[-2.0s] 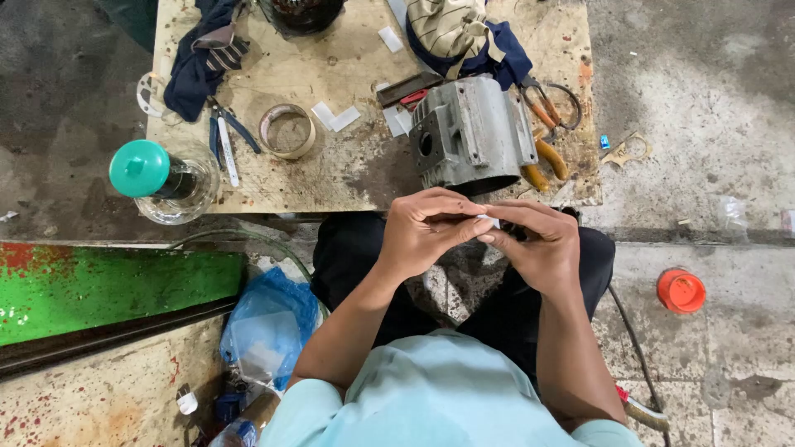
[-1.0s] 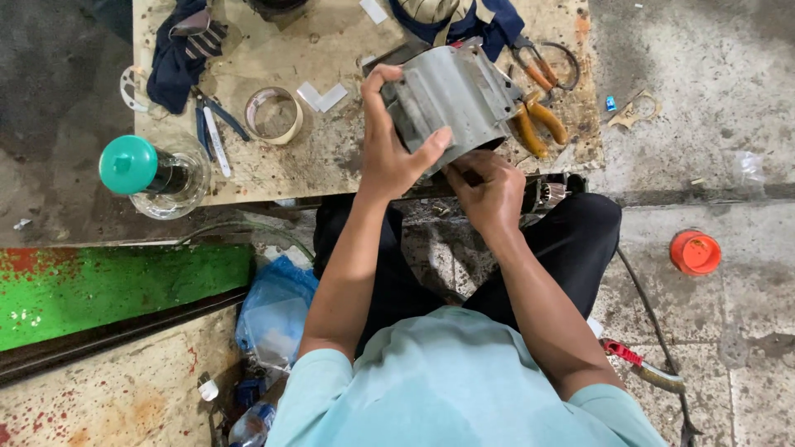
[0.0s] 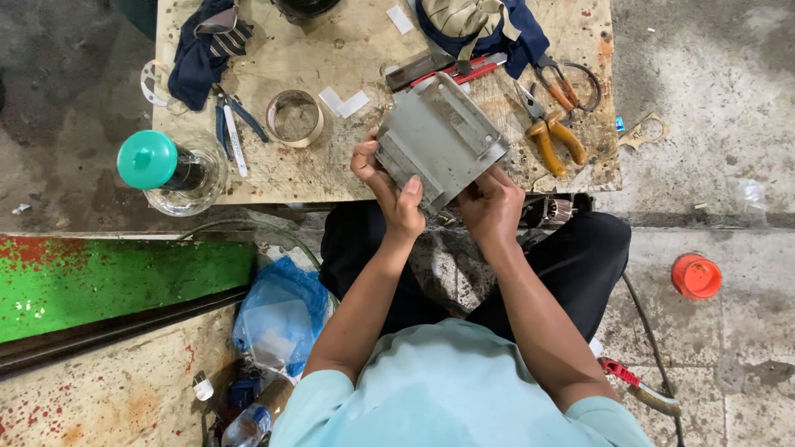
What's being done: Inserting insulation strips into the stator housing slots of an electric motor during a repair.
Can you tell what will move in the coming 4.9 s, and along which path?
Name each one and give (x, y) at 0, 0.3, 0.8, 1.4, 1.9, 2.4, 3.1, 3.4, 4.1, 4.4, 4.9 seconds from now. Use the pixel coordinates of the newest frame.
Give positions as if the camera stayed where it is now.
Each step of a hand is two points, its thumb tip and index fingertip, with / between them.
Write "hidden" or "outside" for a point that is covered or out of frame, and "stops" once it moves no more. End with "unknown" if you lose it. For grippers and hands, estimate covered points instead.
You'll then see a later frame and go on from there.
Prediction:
grey finned stator housing: (439, 139) (443, 140) (439, 150) (435, 147) (433, 147) (432, 148) (440, 149) (453, 147) (476, 129) (464, 135) (464, 135)
white insulation strip: (353, 104) (353, 104) (353, 104) (353, 104) (353, 104) (353, 104) (353, 104) (353, 104) (353, 104) (353, 104) (368, 112)
left hand: (417, 178)/(376, 145) (413, 178)/(375, 144) (409, 188)/(373, 153) (389, 138)/(382, 119) (386, 152)/(400, 150) (385, 151)/(397, 151) (406, 141)/(414, 102) (444, 115)/(411, 87) (422, 112)/(443, 75) (386, 112)/(392, 93) (362, 123)/(363, 114)
right hand: (464, 182)/(467, 171) (453, 179)/(460, 169) (447, 203)/(460, 187) (448, 206)/(457, 192) (451, 195)/(460, 185) (460, 180)/(470, 191) (501, 157)/(509, 145) (504, 157)/(505, 149) (499, 175)/(513, 159) (539, 161)/(543, 145) (535, 153)/(562, 119)

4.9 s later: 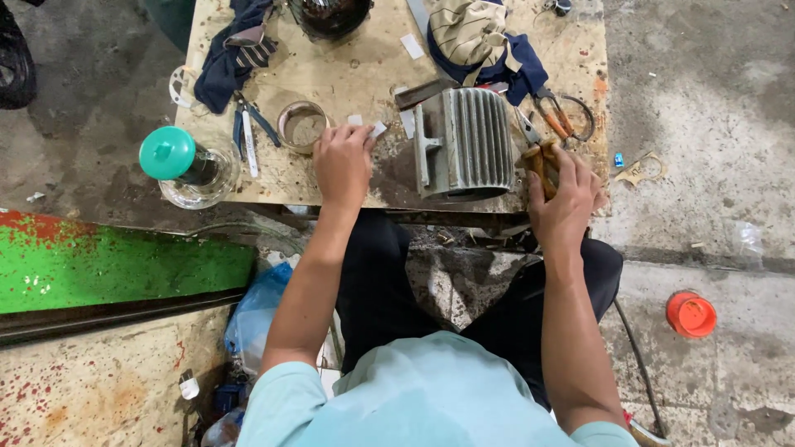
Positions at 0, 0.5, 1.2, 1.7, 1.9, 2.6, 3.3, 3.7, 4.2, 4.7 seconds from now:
yellow-handled pliers: (539, 153) (618, 170) (500, 281) (526, 256) (529, 242) (524, 256) (520, 258) (523, 259) (511, 259) (537, 219)
white insulation strip: (376, 129) (354, 117) (462, 263) (485, 236) (482, 231) (483, 232) (489, 237) (496, 240) (490, 224) (485, 208)
left hand: (369, 140)/(372, 131) (347, 123)/(345, 120) (456, 262)/(455, 262) (475, 236)/(480, 224) (471, 229)/(476, 219) (476, 237)/(479, 232) (485, 240)/(483, 233) (488, 235)/(490, 232) (488, 227)/(486, 234) (479, 211)/(481, 196)
right hand: (530, 176)/(555, 146) (631, 196)/(648, 168) (484, 270)/(471, 242) (490, 239)/(507, 263) (494, 235)/(487, 237) (483, 229)/(498, 254) (487, 239)/(495, 240) (495, 241)/(497, 242) (490, 238)/(489, 238) (487, 213)/(490, 209)

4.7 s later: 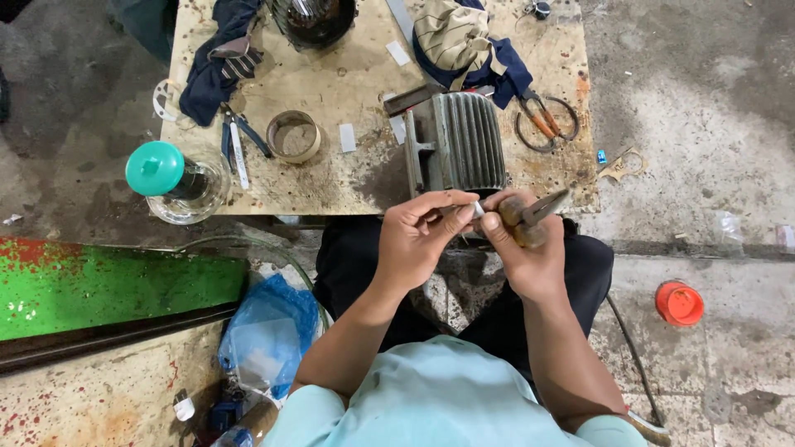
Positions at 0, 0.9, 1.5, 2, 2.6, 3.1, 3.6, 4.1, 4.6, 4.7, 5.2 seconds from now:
yellow-handled pliers: (529, 217) (484, 231) (480, 229) (526, 234) (530, 241) (524, 243) (506, 237) (510, 228) (491, 230) (491, 230) (485, 223)
white insulation strip: (477, 209) (455, 203) (459, 203) (483, 219) (484, 229) (487, 226) (483, 219) (480, 213) (471, 205) (471, 204) (459, 199)
left hand: (471, 212)/(471, 197) (450, 206)/(453, 192) (462, 207)/(461, 191) (472, 222)/(461, 210) (476, 231)/(482, 222) (480, 238)/(484, 228) (473, 210)/(478, 212) (479, 219)/(479, 210) (466, 208)/(467, 193) (467, 207)/(467, 193) (457, 204)/(459, 186)
right hand: (478, 214)/(481, 210) (459, 250)/(449, 227) (454, 236)/(462, 216) (482, 228)/(486, 229) (484, 234)/(489, 238) (491, 226)/(495, 236) (482, 223)/(483, 220) (485, 224)/(483, 217) (476, 246)/(465, 223) (479, 252)/(470, 227) (460, 229)/(473, 215)

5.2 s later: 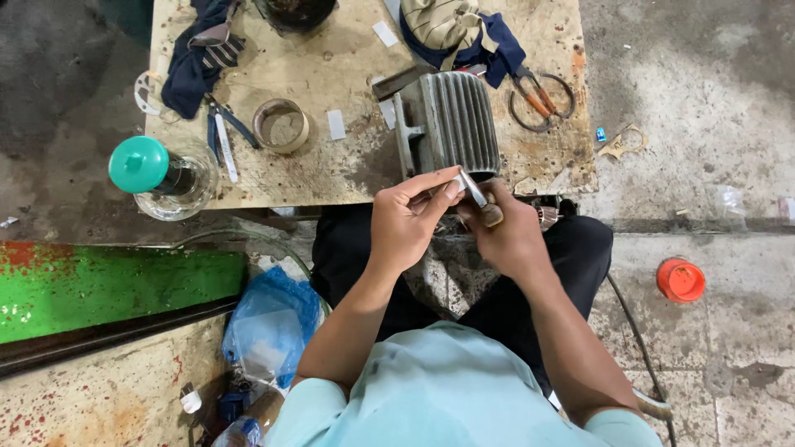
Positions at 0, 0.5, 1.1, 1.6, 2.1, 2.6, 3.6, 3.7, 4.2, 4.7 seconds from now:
yellow-handled pliers: (484, 207) (558, 143) (524, 149) stops
white insulation strip: (457, 183) (465, 196) (481, 237) (491, 223) (490, 211) (502, 215) (488, 209) (487, 214) (489, 219) (497, 243)
left hand: (455, 189)/(456, 169) (451, 196)/(457, 170) (471, 224)/(482, 196) (482, 224)/(491, 211) (488, 217)/(491, 203) (491, 223)/(500, 209) (484, 216)/(470, 214) (484, 219)/(474, 212) (487, 222)/(485, 211) (485, 227)/(495, 217)
right hand: (459, 214)/(472, 199) (536, 156)/(564, 117) (484, 238)/(495, 220) (503, 213)/(505, 213) (491, 213)/(499, 205) (499, 209)/(504, 199) (492, 210)/(494, 207) (499, 209)/(499, 206) (492, 215)/(499, 207) (499, 213)/(489, 212)

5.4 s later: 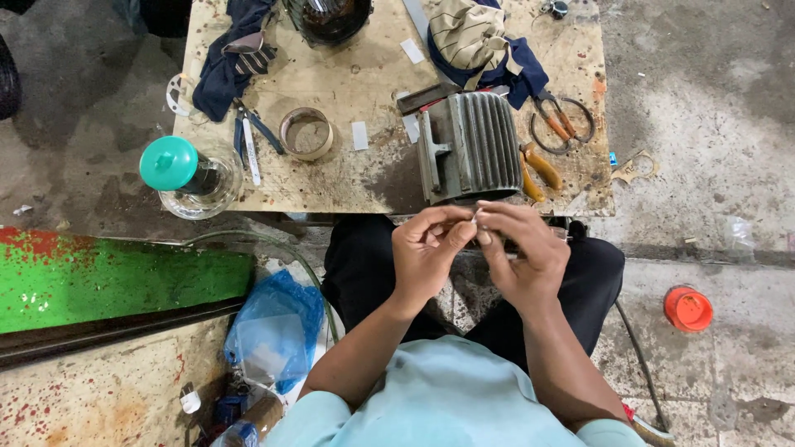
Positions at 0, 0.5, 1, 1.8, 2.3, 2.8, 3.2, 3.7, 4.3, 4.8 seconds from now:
grey finned stator housing: (470, 148) (470, 148) (470, 148) (468, 162) (477, 159) (481, 153) (482, 162) (486, 158) (478, 157) (480, 156)
white insulation strip: (476, 219) (480, 235) (495, 220) (542, 177) (522, 212) (502, 207) (498, 212) (493, 212) (494, 205) (492, 204)
left hand: (472, 229)/(468, 213) (475, 234)/(474, 219) (466, 227)/(462, 204) (499, 205)/(465, 161) (504, 210)/(489, 176) (499, 198)/(488, 206) (464, 162)/(441, 112) (464, 157)/(443, 112) (458, 157)/(440, 112) (456, 156)/(441, 111)
right hand: (483, 225)/(480, 218) (475, 238)/(472, 228) (494, 232)/(509, 212) (534, 189)/(552, 168) (515, 221)/(537, 205) (501, 216)/(514, 204) (502, 222)/(511, 217) (498, 207)/(501, 208) stops

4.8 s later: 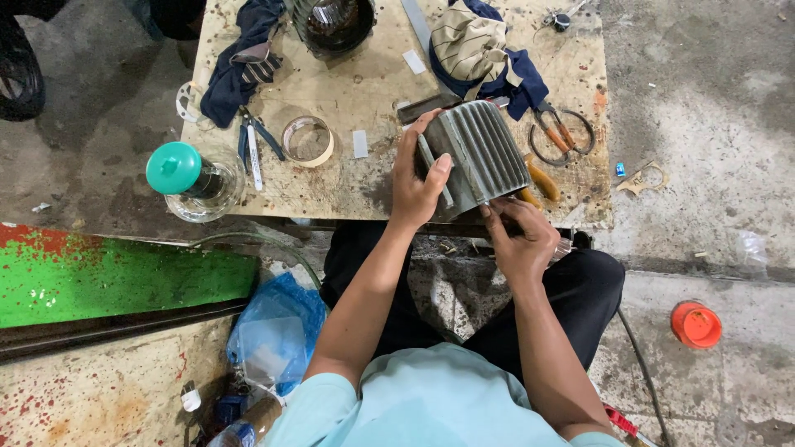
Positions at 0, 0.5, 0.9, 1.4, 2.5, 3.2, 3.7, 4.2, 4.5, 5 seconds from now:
left hand: (449, 155)/(437, 112) (453, 156)/(433, 116) (452, 159)/(431, 119) (431, 135)/(440, 116) (410, 146)/(413, 162) (442, 138)/(451, 123) (439, 142)/(448, 129) (437, 137)/(458, 119) (433, 136)/(453, 120) (433, 141)/(455, 130)
right hand: (486, 208)/(494, 205) (492, 202)/(497, 202) (488, 203)/(493, 203) (491, 199)/(493, 201) (475, 205)/(479, 201) (485, 201)/(488, 192) (494, 206)/(493, 189) (475, 201)/(485, 190) (476, 211)/(491, 191) (488, 191)/(503, 200)

